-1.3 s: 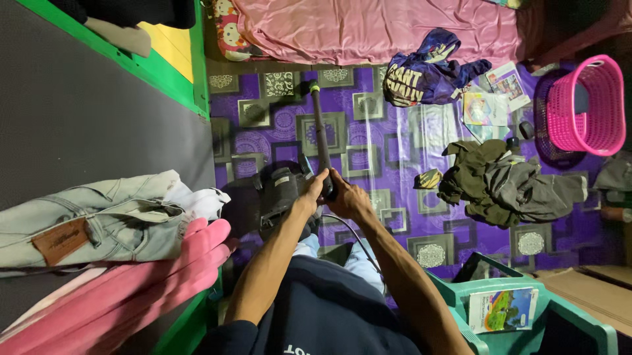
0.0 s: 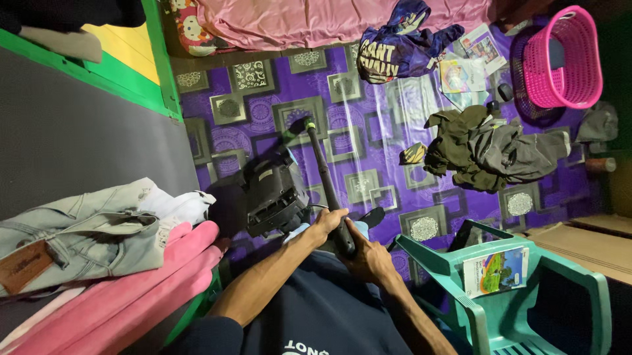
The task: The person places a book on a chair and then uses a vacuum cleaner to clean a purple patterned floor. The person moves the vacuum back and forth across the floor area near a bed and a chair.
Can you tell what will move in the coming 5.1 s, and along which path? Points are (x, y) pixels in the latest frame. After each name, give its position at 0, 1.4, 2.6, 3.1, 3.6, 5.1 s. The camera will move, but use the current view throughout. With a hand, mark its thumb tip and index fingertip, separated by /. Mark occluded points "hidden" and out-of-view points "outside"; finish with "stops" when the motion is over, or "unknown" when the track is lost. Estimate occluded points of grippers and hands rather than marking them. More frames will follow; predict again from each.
black vacuum wand with green tip: (327, 184) (327, 149) (347, 167) (349, 138) (352, 163) (357, 236)
left hand: (346, 210)/(345, 220) (337, 177)/(339, 187) (357, 195)/(353, 204) (349, 170)/(348, 177) (357, 195)/(355, 203) (375, 250)/(377, 256)
right hand: (340, 256)/(350, 217) (337, 216)/(344, 178) (349, 237)/(364, 202) (344, 203)/(361, 168) (357, 232)/(365, 195) (393, 310)/(386, 268)

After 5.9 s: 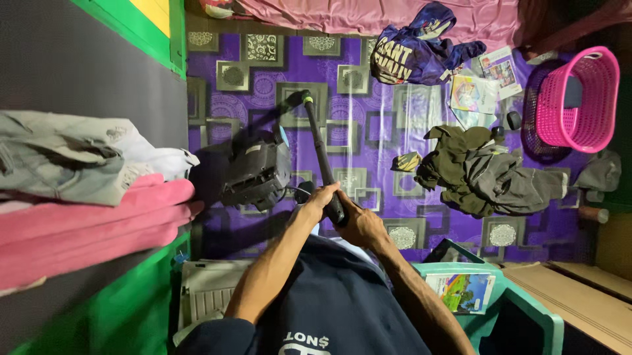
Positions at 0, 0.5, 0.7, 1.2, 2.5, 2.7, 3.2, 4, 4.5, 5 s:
black vacuum wand with green tip: (322, 156) (319, 130) (318, 125) (337, 120) (372, 95) (369, 84) (362, 76) (348, 121) (340, 95) (337, 79)
left hand: (339, 183)/(340, 190) (334, 151)/(337, 159) (328, 143)/(326, 155) (348, 139)/(346, 149) (378, 129)/(373, 140) (373, 118)/(367, 129) (366, 113)/(363, 125) (367, 157)/(366, 168) (352, 123)/(350, 134) (347, 108)/(344, 120)
right hand: (337, 224)/(341, 188) (335, 194)/(335, 157) (339, 189)/(333, 154) (361, 177)/(358, 144) (388, 162)/(393, 125) (383, 145)/(390, 109) (373, 144)/(378, 106) (379, 191)/(375, 152) (361, 155)/(362, 116) (351, 141)/(355, 105)

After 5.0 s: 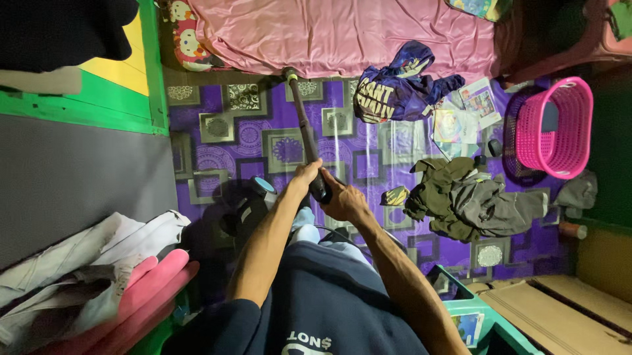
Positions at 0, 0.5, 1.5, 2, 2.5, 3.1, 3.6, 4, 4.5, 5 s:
black vacuum wand with green tip: (307, 135) (312, 163) (329, 260) (311, 238) (300, 210) (303, 214) (309, 262) (309, 252) (305, 218) (304, 228)
left hand: (321, 158)/(320, 166) (323, 185)/(322, 194) (342, 286)/(340, 290) (320, 265)/(321, 271) (302, 239)/(305, 244) (306, 241)/(305, 245) (326, 294)/(315, 295) (324, 287)/(318, 289) (312, 247)/(313, 253) (311, 245)/(309, 259)
right hand: (322, 203)/(324, 166) (332, 236)/(327, 199) (345, 353)/(349, 309) (321, 326)/(326, 284) (303, 289)/(309, 248) (304, 295)/(310, 254) outside/(324, 317) (313, 350)/(324, 303) (304, 305)/(314, 262) (299, 321)/(313, 277)

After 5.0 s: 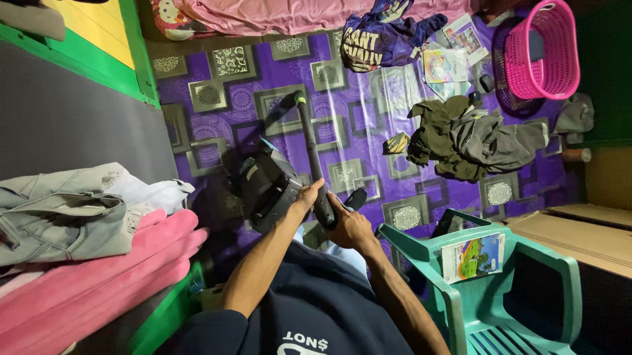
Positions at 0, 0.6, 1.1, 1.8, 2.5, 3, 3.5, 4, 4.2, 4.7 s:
black vacuum wand with green tip: (313, 158) (340, 217) (332, 179) (329, 131) (342, 180) (351, 211) (345, 185) (338, 158) (342, 155) (351, 191)
left hand: (322, 180)/(323, 195) (359, 241)/(353, 250) (346, 206)/(342, 216) (328, 165)/(331, 174) (348, 203)/(348, 214) (362, 243)/(355, 252) (353, 213)/(346, 224) (336, 191)/(338, 201) (338, 193)/(338, 201) (355, 215)/(353, 223)
right hand: (327, 230)/(331, 190) (360, 301)/(366, 253) (342, 254)/(353, 217) (334, 200)/(341, 165) (351, 254)/(359, 215) (364, 298)/(371, 252) (348, 260)/(363, 222) (341, 228)/(349, 192) (347, 226)/(354, 190) (361, 267)/(366, 228)

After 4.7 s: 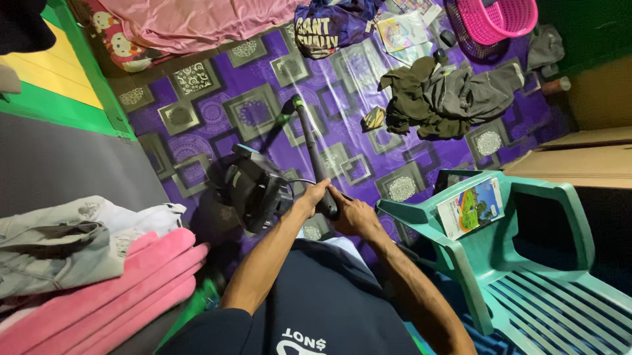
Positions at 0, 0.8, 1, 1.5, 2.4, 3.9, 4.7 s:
black vacuum wand with green tip: (314, 155) (347, 231) (350, 238) (328, 214) (283, 146) (279, 136) (294, 163)
black vacuum body with blue cap: (256, 190) (256, 190) (256, 190) (256, 190) (252, 183) (210, 210) (211, 229)
left hand: (328, 179)/(331, 189) (364, 257)/(360, 269) (366, 263)/(362, 275) (327, 238)/(330, 250) (262, 205)/(249, 200) (207, 230)/(195, 217) (235, 245)/(225, 240)
right hand: (335, 219)/(331, 182) (372, 317)/(372, 271) (373, 326)/(375, 279) (343, 299)/(348, 255) (289, 236)/(297, 196) (286, 227)/(292, 187) (310, 243)/(316, 202)

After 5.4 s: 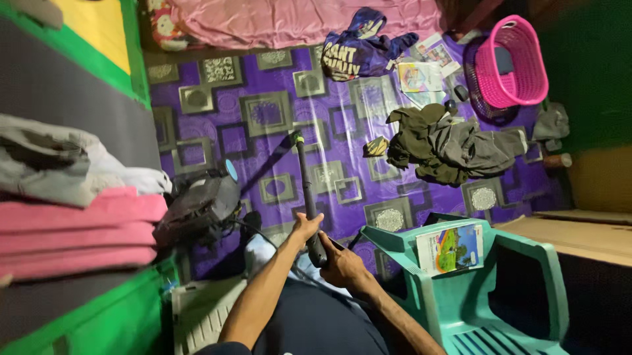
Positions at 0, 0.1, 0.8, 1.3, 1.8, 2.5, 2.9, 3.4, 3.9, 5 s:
black vacuum wand with green tip: (308, 195) (308, 205) (282, 191) (266, 148) (257, 116) (262, 121) (285, 158) (289, 163) (288, 129) (300, 159)
left hand: (322, 214)/(309, 216) (324, 223)/(301, 223) (305, 210)/(284, 214) (282, 172)/(275, 177) (269, 149)/(274, 156) (274, 152)/(279, 162) (304, 190)/(299, 203) (305, 197)/(297, 207) (298, 160)/(294, 174) (304, 186)/(306, 196)
right hand: (327, 270)/(323, 229) (331, 277)/(325, 235) (311, 257)/(302, 218) (288, 208)/(280, 173) (275, 175)/(269, 141) (281, 177)/(274, 144) (301, 221)/(300, 183) (299, 229)/(303, 190) (291, 189)/(298, 155) (302, 222)/(307, 186)

